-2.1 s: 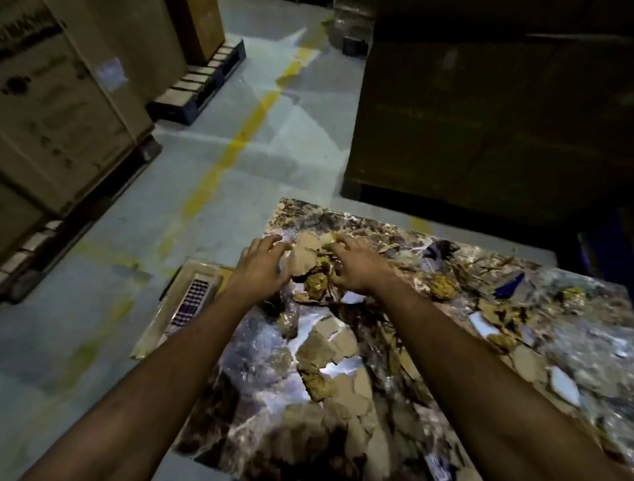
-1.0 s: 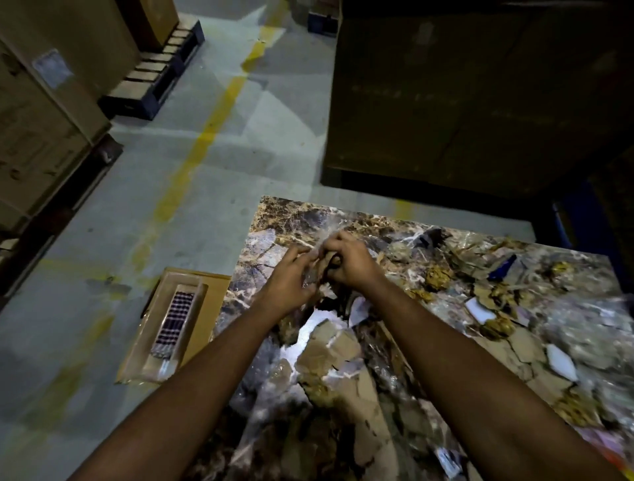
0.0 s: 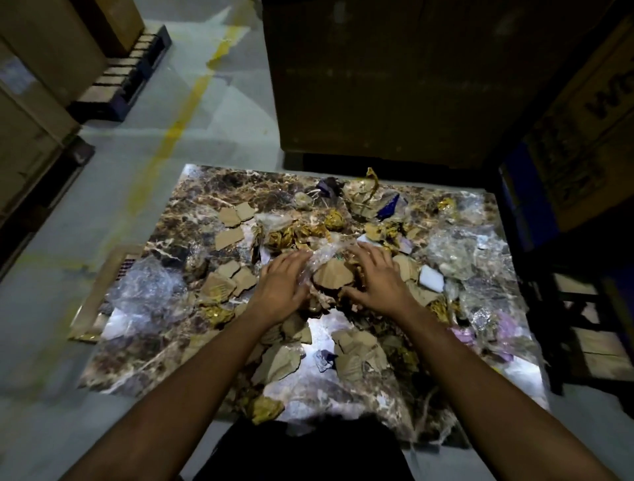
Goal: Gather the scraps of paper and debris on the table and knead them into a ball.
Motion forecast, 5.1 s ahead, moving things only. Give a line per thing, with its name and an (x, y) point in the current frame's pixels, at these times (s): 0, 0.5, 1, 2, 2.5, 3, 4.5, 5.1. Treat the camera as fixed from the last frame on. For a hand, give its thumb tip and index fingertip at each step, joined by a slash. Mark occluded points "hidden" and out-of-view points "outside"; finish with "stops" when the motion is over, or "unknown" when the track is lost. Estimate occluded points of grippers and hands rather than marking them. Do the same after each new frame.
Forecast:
pile of cardboard and paper scraps: (332, 278) (304, 293) (303, 295) (314, 282) (311, 272) (333, 274) (346, 280) (328, 270)
crumpled clear plastic wad: hidden (474, 384) (474, 384) (474, 384) (474, 384) (474, 384) (391, 334) (315, 260)
left hand: (307, 280)/(309, 251) (230, 399)/(224, 352) (241, 353)/(240, 323) (247, 355)/(251, 333) (271, 281)/(279, 265) (317, 282)/(326, 255) (345, 350)/(356, 320) (302, 283)/(301, 255)
right hand: (343, 289)/(349, 245) (232, 413)/(226, 372) (245, 415)/(233, 383) (276, 348)/(267, 328) (330, 265)/(333, 239) (348, 272)/(355, 243) (416, 321)/(411, 319) (323, 257)/(324, 245)

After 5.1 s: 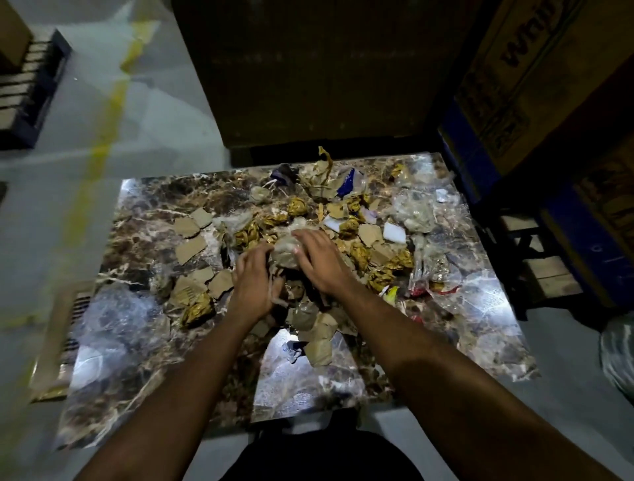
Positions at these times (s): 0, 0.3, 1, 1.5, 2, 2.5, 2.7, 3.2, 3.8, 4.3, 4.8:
pile of cardboard and paper scraps: (302, 258) (305, 261) (313, 258) (319, 253) (310, 245) (305, 248) (301, 248) (304, 252) (306, 250) (284, 249) (259, 261)
red wrapper: (418, 290) (418, 290) (383, 293) (403, 303) stops
white foam square: (394, 233) (394, 233) (394, 233) (354, 225) (355, 231) (355, 231) (355, 231) (355, 231) (328, 226) (302, 222) (291, 228)
crumpled clear plastic film: (413, 211) (413, 211) (413, 211) (413, 211) (413, 211) (390, 211) (388, 211) (379, 245) (333, 235) (264, 228) hidden
left hand: (279, 277)/(272, 250) (268, 283)/(260, 249) (346, 302)/(342, 275) (345, 288)/(336, 259) (349, 286)/(344, 263) (346, 286)/(345, 262) (346, 287)/(346, 260) (344, 286)/(344, 260) (334, 282)/(316, 239) (268, 265)/(262, 262) (231, 303)/(236, 280)
right hand: (295, 247)/(293, 234) (351, 236)/(345, 224) (385, 256)/(385, 239) (341, 273)/(344, 236) (431, 172)/(426, 162) (386, 192)/(385, 173) (377, 199)/(388, 163) (379, 226)/(384, 210) (331, 232)/(337, 211) (257, 256)/(255, 232) (251, 271)/(250, 256)

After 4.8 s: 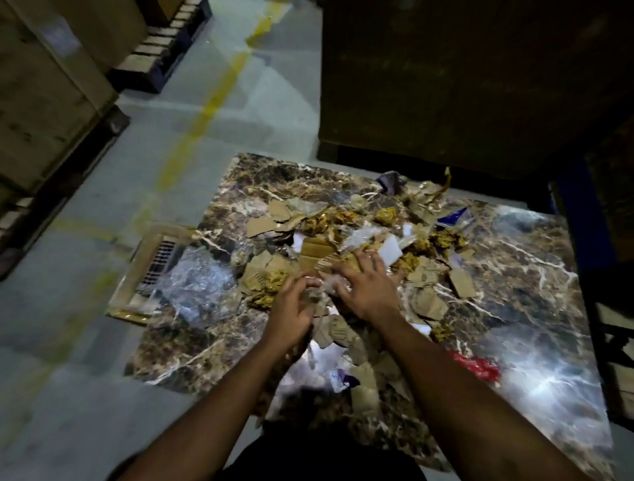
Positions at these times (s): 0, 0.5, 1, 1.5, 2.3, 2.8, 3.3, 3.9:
pile of cardboard and paper scraps: (347, 273) (344, 270) (347, 267) (365, 261) (364, 268) (362, 270) (361, 269) (363, 274)
clear bubble wrap: (198, 288) (217, 276) (275, 256) (344, 257) (356, 267) (330, 277) (337, 274) (330, 273)
white foam square: (389, 250) (389, 250) (389, 250) (395, 257) (400, 256) stops
left hand: (310, 306)/(322, 285) (215, 284)/(204, 260) (275, 249)/(274, 226) (347, 257)/(340, 228) (356, 268)/(356, 233) (292, 337)/(297, 292) (320, 311)/(315, 275) (330, 381)/(338, 367)
right hand: (335, 279)/(336, 263) (333, 282)/(337, 264) (331, 279)/(335, 262) (345, 284)/(377, 258) (343, 267)/(353, 241) (331, 282)/(344, 250) stops

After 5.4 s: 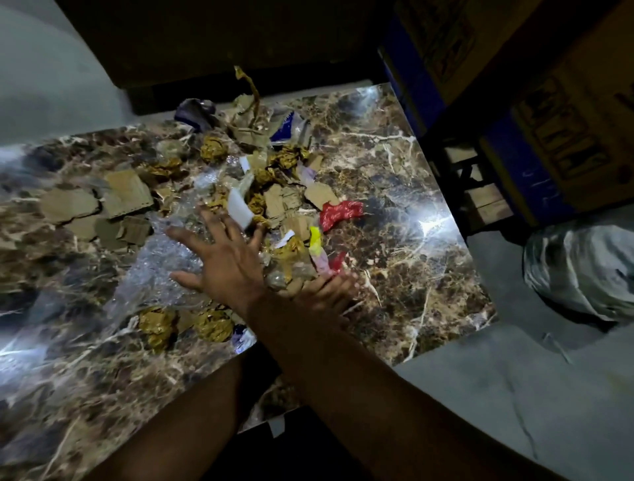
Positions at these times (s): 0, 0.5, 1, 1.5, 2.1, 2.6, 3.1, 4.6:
pile of cardboard and paper scraps: (228, 228) (221, 232) (214, 240) (223, 232) (233, 233) (234, 239) (224, 242) (222, 241)
clear bubble wrap: (163, 263) (157, 268) (190, 236) (202, 230) (205, 232) (202, 230) (201, 234) (204, 236)
white foam square: (240, 208) (240, 208) (251, 212) hidden hidden (281, 215) stops
yellow and pink wrapper: hidden (315, 257) (315, 257) (294, 253) (272, 248) (301, 258) (287, 249) (271, 222)
right hand: (172, 271)/(175, 223) (170, 276)/(169, 229) (216, 214)/(205, 202) (264, 219)/(250, 207) (270, 221)/(266, 199) (314, 270)/(329, 237) (272, 356)/(291, 264) (286, 293)/(282, 246)

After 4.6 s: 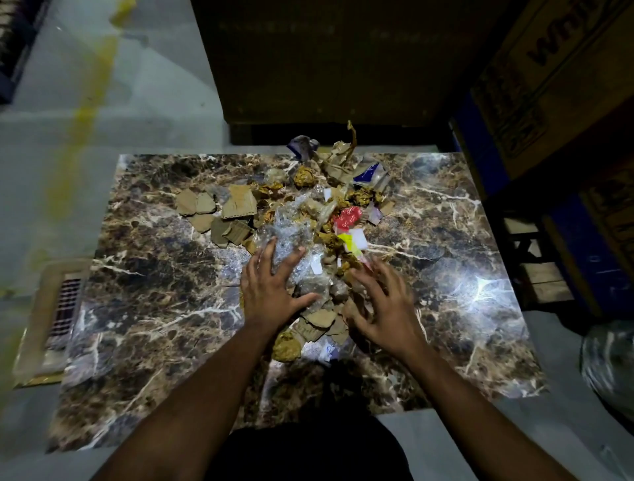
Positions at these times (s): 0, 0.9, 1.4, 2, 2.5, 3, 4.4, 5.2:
pile of cardboard and paper scraps: (307, 253) (304, 251) (308, 246) (303, 237) (316, 251) (315, 256) (282, 266) (285, 266)
clear bubble wrap: (294, 246) (292, 241) (290, 243) (291, 241) (298, 251) (293, 247) (263, 253) (261, 253)
red wrapper: (347, 219) (353, 219) (356, 218) (356, 218) (356, 218) (371, 281) (324, 339) (324, 339)
white foam square: (358, 239) (358, 239) (358, 239) (358, 239) (358, 239) (353, 259) hidden hidden
blue and white wrapper: (367, 174) (367, 174) (361, 177) (397, 188) (424, 197) hidden (365, 282) (365, 282)
dark purple wrapper: (302, 148) (302, 148) (302, 148) (318, 165) (363, 188) hidden (300, 222) (300, 221)
yellow and pink wrapper: (350, 246) (351, 324) (352, 366) stops
crumpled brown tape ball: (287, 346) (287, 346) (287, 346) (287, 346) (287, 346) (287, 346) (287, 346) (278, 306)
left hand: (322, 294)/(299, 246) (322, 294)/(297, 245) (321, 294)/(297, 246) (321, 294)/(296, 244) (323, 292)/(295, 246) (322, 294)/(296, 244) (228, 261)/(209, 236) (295, 319)/(266, 319)
right hand: (350, 308)/(355, 267) (314, 246)/(317, 240) (349, 184)/(352, 172) (317, 199)/(303, 168) (361, 208)/(354, 197) (360, 209)/(349, 213) (283, 260)/(292, 228) (283, 258)/(293, 226)

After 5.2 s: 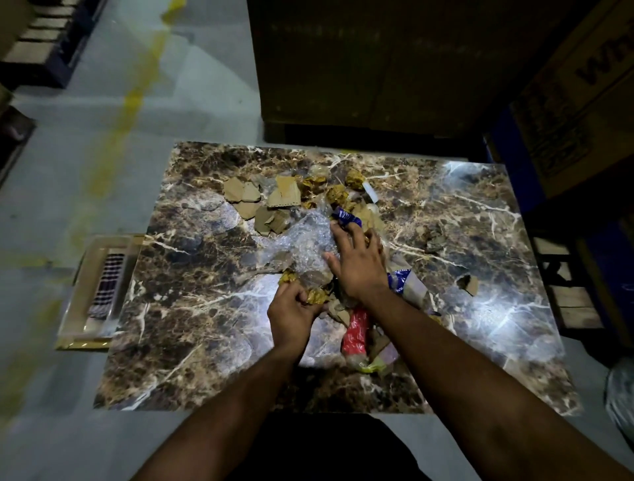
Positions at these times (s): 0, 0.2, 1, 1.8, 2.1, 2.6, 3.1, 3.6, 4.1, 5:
pile of cardboard and paper scraps: (327, 258) (325, 255) (322, 250) (327, 250) (331, 253) (340, 257) (345, 258) (348, 258) (351, 260) (335, 260)
clear bubble wrap: (305, 243) (303, 245) (303, 248) (309, 246) (326, 271) (344, 280) (345, 280) (348, 277) (347, 277) (337, 285)
dark purple wrapper: (346, 216) (346, 222) (348, 220) (347, 221) (357, 223) (358, 202) (355, 204) (355, 204) (355, 204) (297, 214)
left hand: (330, 310)/(304, 307) (320, 307)/(309, 306) (252, 196)/(237, 186) (308, 211)/(314, 202) (341, 238)/(337, 205) (341, 243)/(331, 218) (340, 244)/(330, 217) (341, 244)/(332, 217) (341, 244)/(331, 219) (314, 250)/(314, 234)
right hand: (327, 250)/(338, 221) (325, 252)/(335, 228) (328, 250)/(335, 226) (326, 249)/(333, 229) (342, 268)/(345, 247) (340, 261)/(362, 206) (378, 188)/(376, 185) (343, 186)/(330, 177) (404, 230)/(395, 220) (331, 231)/(337, 207)

